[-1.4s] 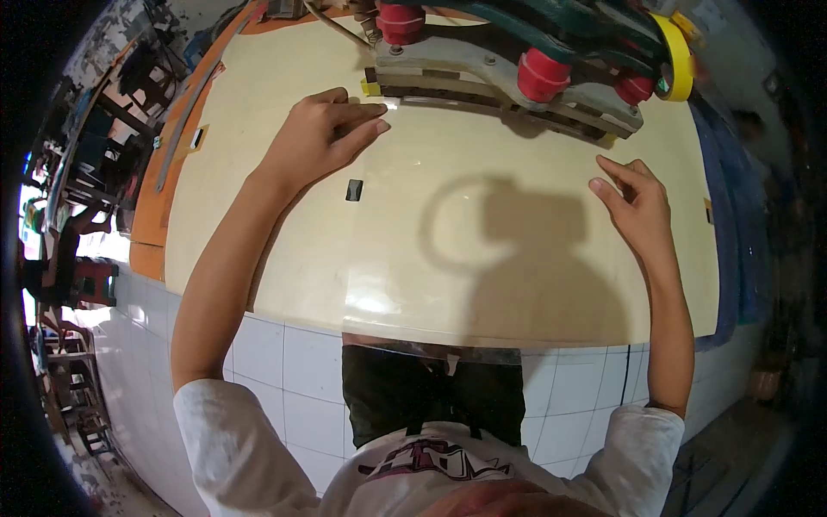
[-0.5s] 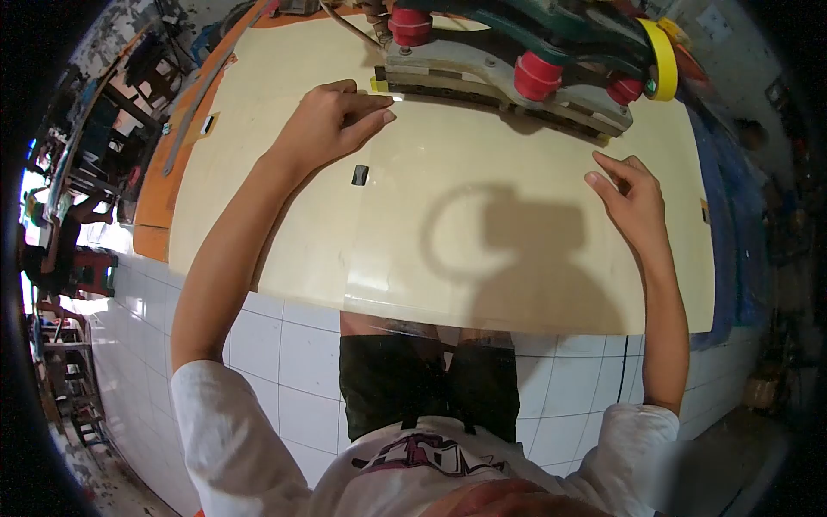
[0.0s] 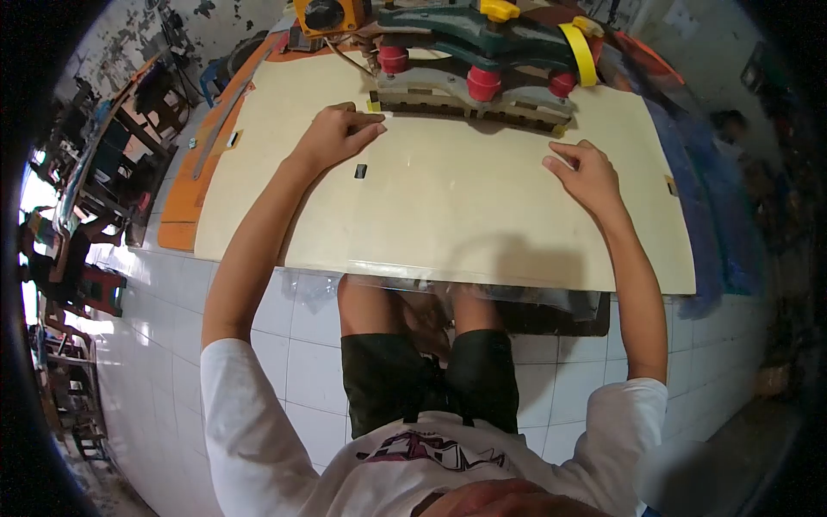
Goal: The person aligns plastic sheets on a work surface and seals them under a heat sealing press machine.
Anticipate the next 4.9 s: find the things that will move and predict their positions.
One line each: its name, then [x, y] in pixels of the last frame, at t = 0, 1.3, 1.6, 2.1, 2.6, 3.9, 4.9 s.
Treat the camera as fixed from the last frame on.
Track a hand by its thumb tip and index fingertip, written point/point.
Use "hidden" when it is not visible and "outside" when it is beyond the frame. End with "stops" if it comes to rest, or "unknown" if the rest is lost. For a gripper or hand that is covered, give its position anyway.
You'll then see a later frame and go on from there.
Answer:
left hand: [380, 127]/[380, 115] [381, 127]/[381, 116] [380, 128]/[380, 117] [375, 129]/[374, 119] [377, 129]/[377, 119] outside [370, 293]/[388, 293]
right hand: [547, 161]/[555, 148] [544, 163]/[552, 146] [545, 163]/[552, 147] [545, 163]/[551, 146] [546, 163]/[552, 146] [701, 228]/[718, 232] [704, 241]/[717, 242]

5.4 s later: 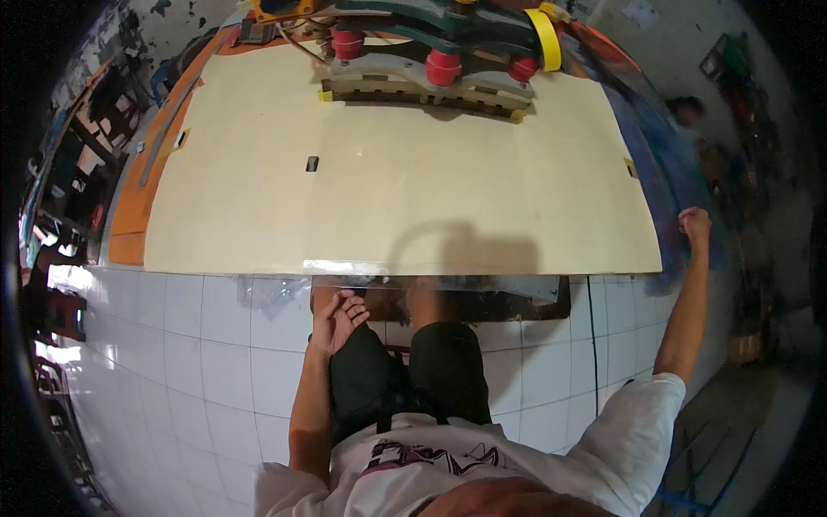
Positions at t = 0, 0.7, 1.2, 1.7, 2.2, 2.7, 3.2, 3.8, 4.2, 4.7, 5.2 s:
long clear plastic strip: [662, 162] [628, 213] [621, 363] [435, 211] [413, 168] [418, 149] [405, 140] [399, 154] [399, 156] [406, 132] [412, 140]
left hand: [333, 295]/[350, 295] [600, 386]/[652, 329] [453, 387]/[459, 372] [144, 204]/[142, 209] [160, 148]/[163, 149] [241, 135]/[218, 122] [252, 123]/[213, 122] [245, 114]/[208, 113] [246, 116]/[209, 115] stops
right hand: [682, 213]/[683, 216] [677, 361]/[671, 342] unknown

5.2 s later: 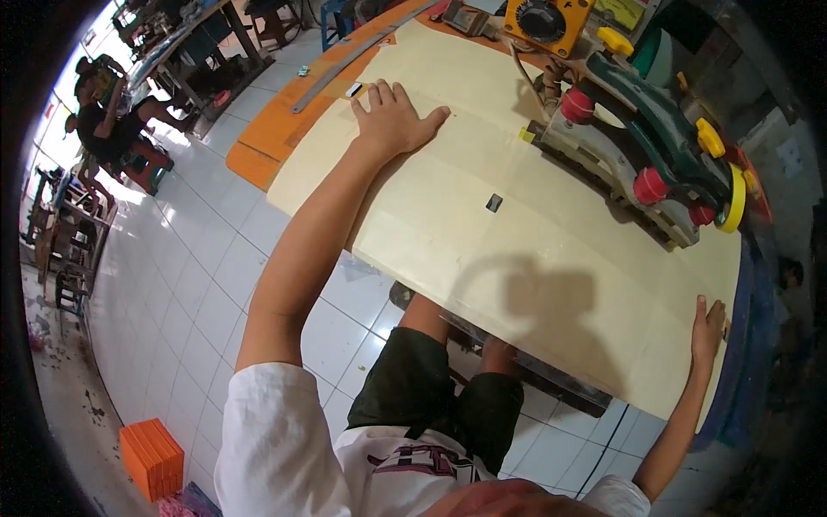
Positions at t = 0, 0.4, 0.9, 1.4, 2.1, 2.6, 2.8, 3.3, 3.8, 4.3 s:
long clear plastic strip: [581, 220] [583, 223] [594, 237] [591, 219] [588, 224] [580, 222] [586, 224] [592, 224] [577, 218] [581, 220]

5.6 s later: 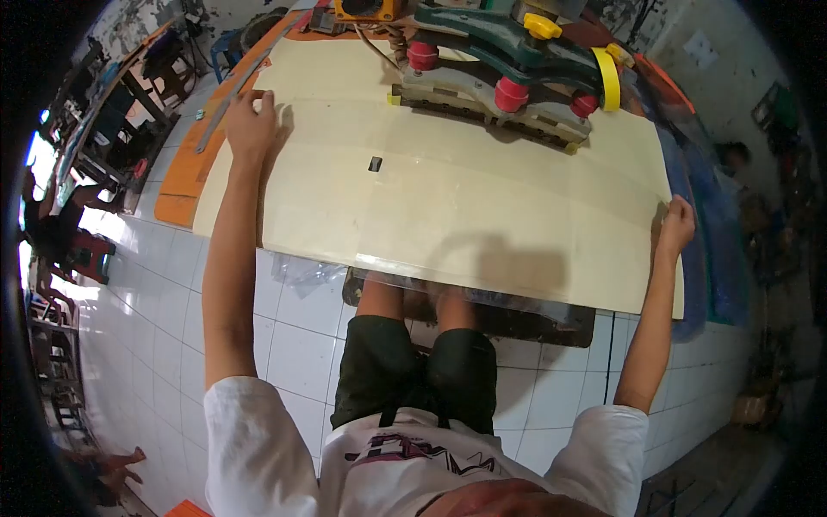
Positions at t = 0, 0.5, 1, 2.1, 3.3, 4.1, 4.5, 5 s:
wide clear plastic sheet: [468, 207] [468, 207] [468, 207] [468, 207] [468, 207] [463, 223] [472, 214] [466, 222]
long clear plastic strip: [478, 153] [478, 156] [480, 155] [478, 155] [480, 156] [473, 169] [480, 151] [474, 170]
left hand: [275, 95]/[266, 97] [246, 95]/[243, 97] [248, 94]/[244, 99] [249, 93]/[251, 94] [329, 196]/[338, 190] [364, 178]/[348, 147] unknown
right hand: [676, 196]/[673, 197] [702, 217]/[696, 211] [706, 223]/[698, 216] [676, 220]/[681, 227] [658, 215]/[670, 222] [731, 240]/[740, 233] [589, 196]/[599, 164] [628, 206]/[632, 199]

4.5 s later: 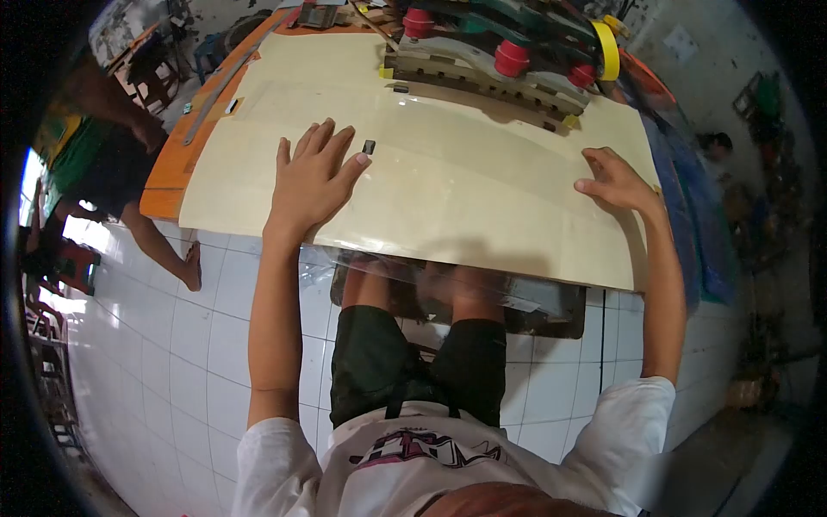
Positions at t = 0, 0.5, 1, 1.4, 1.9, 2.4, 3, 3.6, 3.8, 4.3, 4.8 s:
wide clear plastic sheet: [465, 200] [464, 200] [478, 198] [496, 192] [514, 204] [476, 224] [455, 237] [461, 226] [466, 220] [468, 200] [478, 210]
long clear plastic strip: [472, 136] [474, 143] [523, 119] [534, 114] [550, 126] [493, 182] [468, 207] [471, 194] [470, 158] [474, 135] [486, 143]
right hand: [581, 176]/[589, 146] [625, 175]/[628, 169] [735, 192]/[721, 208] [729, 193]/[719, 220] [727, 191]/[712, 212] [615, 177]/[617, 186] [613, 298]/[613, 240] [698, 209]/[693, 209] [666, 170]/[663, 176] [560, 168]/[557, 150] [496, 225]/[499, 172]

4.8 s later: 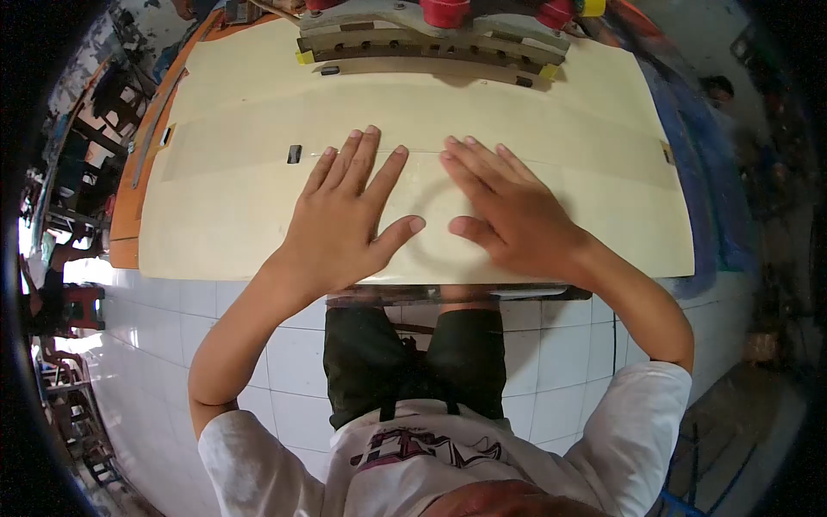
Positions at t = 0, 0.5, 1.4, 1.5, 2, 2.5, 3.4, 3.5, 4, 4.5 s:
wide clear plastic sheet: [424, 217] [428, 229] [417, 203] [413, 201] [402, 204] [400, 203] [408, 205] [406, 207] hidden hidden
long clear plastic strip: [426, 123] [428, 123] [419, 99] [415, 100] [408, 96] [406, 101] [414, 104] [417, 104] hidden hidden
left hand: [412, 220]/[396, 149] [393, 216]/[364, 146] [310, 105]/[294, 72] [309, 107]/[298, 73] [305, 110]/[288, 75] [312, 109]/[302, 75] stops
right hand: [455, 228]/[452, 158] [558, 228]/[566, 170] [567, 114]/[580, 90] stops

